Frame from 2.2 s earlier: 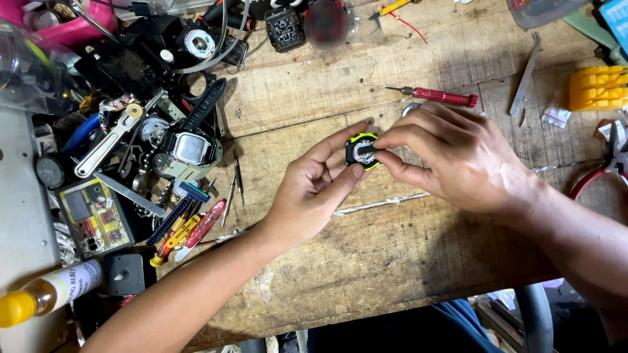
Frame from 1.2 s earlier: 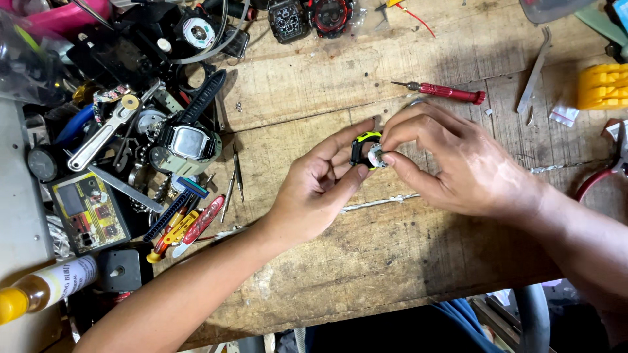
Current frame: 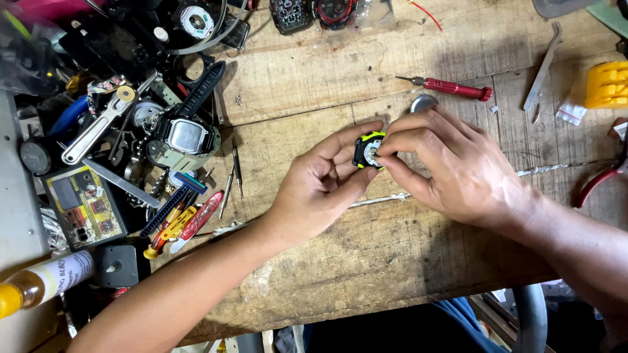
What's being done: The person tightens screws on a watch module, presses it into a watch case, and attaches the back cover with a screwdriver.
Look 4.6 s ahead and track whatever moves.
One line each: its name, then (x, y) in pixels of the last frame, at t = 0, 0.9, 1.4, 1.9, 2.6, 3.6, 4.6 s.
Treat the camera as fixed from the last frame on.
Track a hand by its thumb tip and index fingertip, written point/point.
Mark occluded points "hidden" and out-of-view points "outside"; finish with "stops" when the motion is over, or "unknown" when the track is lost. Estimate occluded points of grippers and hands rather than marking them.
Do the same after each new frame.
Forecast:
black and neon yellow watch case: (371, 150) (375, 149) (378, 150) (380, 153) (381, 161) stops
round white watch module: (374, 152) (375, 151) (377, 153) (379, 155) (381, 164) (374, 161) (377, 160)
left hand: (375, 176)/(383, 126) (375, 173)/(383, 123) (373, 172)/(382, 126) (376, 175)/(386, 133) (378, 182)/(393, 143) (374, 180)/(384, 143) (373, 180)/(389, 139)
right hand: (381, 161)/(388, 145) (383, 175)/(391, 150) (384, 172)/(386, 147) (385, 172)/(384, 144) (383, 176)/(388, 152) stops

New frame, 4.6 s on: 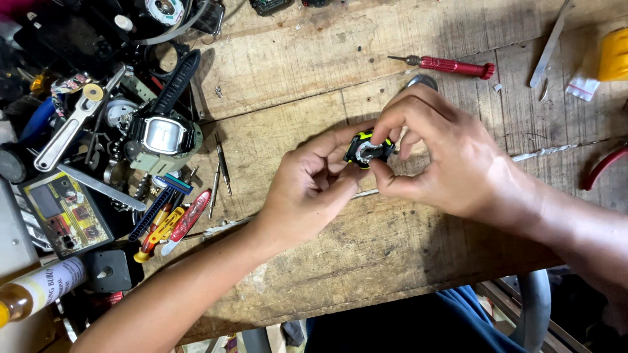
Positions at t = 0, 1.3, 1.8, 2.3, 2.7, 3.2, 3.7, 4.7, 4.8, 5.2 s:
black and neon yellow watch case: (369, 148) (363, 142) (355, 138) (352, 140) (352, 142) (350, 139) (353, 138) stops
round white watch module: (368, 151) (363, 144) (358, 140) (355, 142) (354, 145) (354, 141) (353, 140) (349, 136) (350, 135) (354, 139)
red precision screwdriver: (444, 65) (444, 65) (444, 65) (444, 65) (444, 65) (444, 65) (443, 64) (419, 129) (405, 141) (403, 150)
left hand: (364, 173)/(379, 128) (369, 165)/(375, 123) (364, 159)/(366, 112) (363, 164)/(363, 113) (363, 164)/(363, 116) (359, 160)/(361, 118) (354, 156)/(360, 114) (352, 154)/(351, 104) (352, 155)/(351, 105) (355, 161)/(356, 106)
right hand: (374, 170)/(379, 138) (377, 155)/(390, 125) (372, 155)/(377, 130) (367, 153)/(370, 134) (370, 156)/(370, 140) (371, 150)/(372, 134) (434, 78)/(437, 58) (395, 157)/(403, 118) (379, 164)/(388, 124) (378, 160)/(378, 129)

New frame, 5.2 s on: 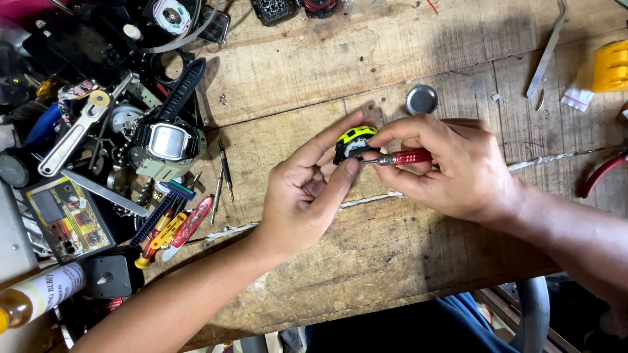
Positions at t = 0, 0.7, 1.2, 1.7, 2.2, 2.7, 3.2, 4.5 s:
red precision screwdriver: (404, 158) (409, 145) (413, 145) (416, 149) (403, 153) (405, 162) (415, 153) (413, 150)
left hand: (358, 169)/(359, 115) (351, 159)/(362, 121) (351, 158)/(359, 118) (355, 163)/(358, 120) (351, 157)/(354, 119) stops
right hand: (379, 168)/(380, 138) (398, 155)/(395, 133) (408, 142)/(400, 132) (409, 159)/(405, 134) (396, 162)/(389, 139) (399, 175)/(396, 151) (405, 163)/(407, 148) (401, 161)/(403, 140)

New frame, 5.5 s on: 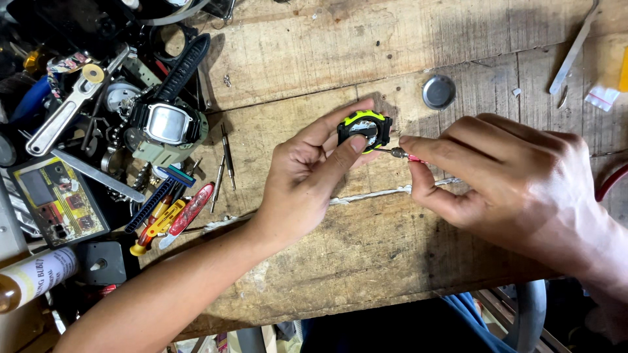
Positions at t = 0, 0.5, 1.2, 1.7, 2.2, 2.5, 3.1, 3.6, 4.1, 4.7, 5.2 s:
red precision screwdriver: (418, 158) (416, 158) (412, 159) (418, 163) (417, 161) (408, 165) (401, 165) (407, 164) (436, 153) (423, 158) (419, 160)
right hand: (423, 150)/(408, 147) (423, 149)/(406, 145) (416, 152)/(399, 150) (411, 163)/(404, 149) (414, 158)/(405, 154) (404, 161)/(396, 153) (394, 166)/(391, 151) (396, 171)/(394, 146) (417, 159)/(411, 150) (407, 160)/(401, 146) (403, 159)/(399, 149)

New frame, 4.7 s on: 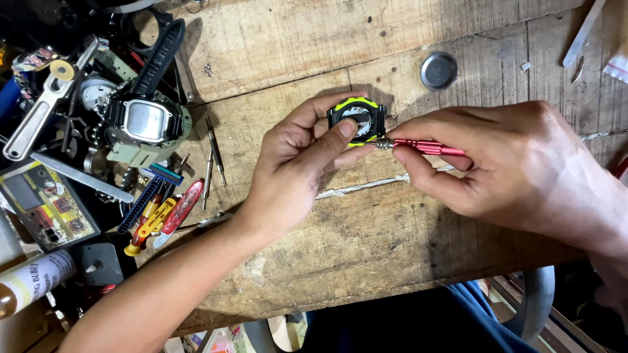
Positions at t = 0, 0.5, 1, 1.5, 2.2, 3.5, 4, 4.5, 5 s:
red precision screwdriver: (420, 147) (416, 150) (415, 151) (405, 152) (411, 146) (415, 158) (417, 152) (423, 152) (423, 152)
right hand: (403, 149)/(396, 134) (399, 148)/(394, 138) (397, 152)/(400, 141) (390, 162)/(394, 139) (402, 155)/(401, 131) (397, 157)/(404, 142) (400, 149)/(407, 140) (408, 147)/(411, 143) (408, 146)/(411, 141)

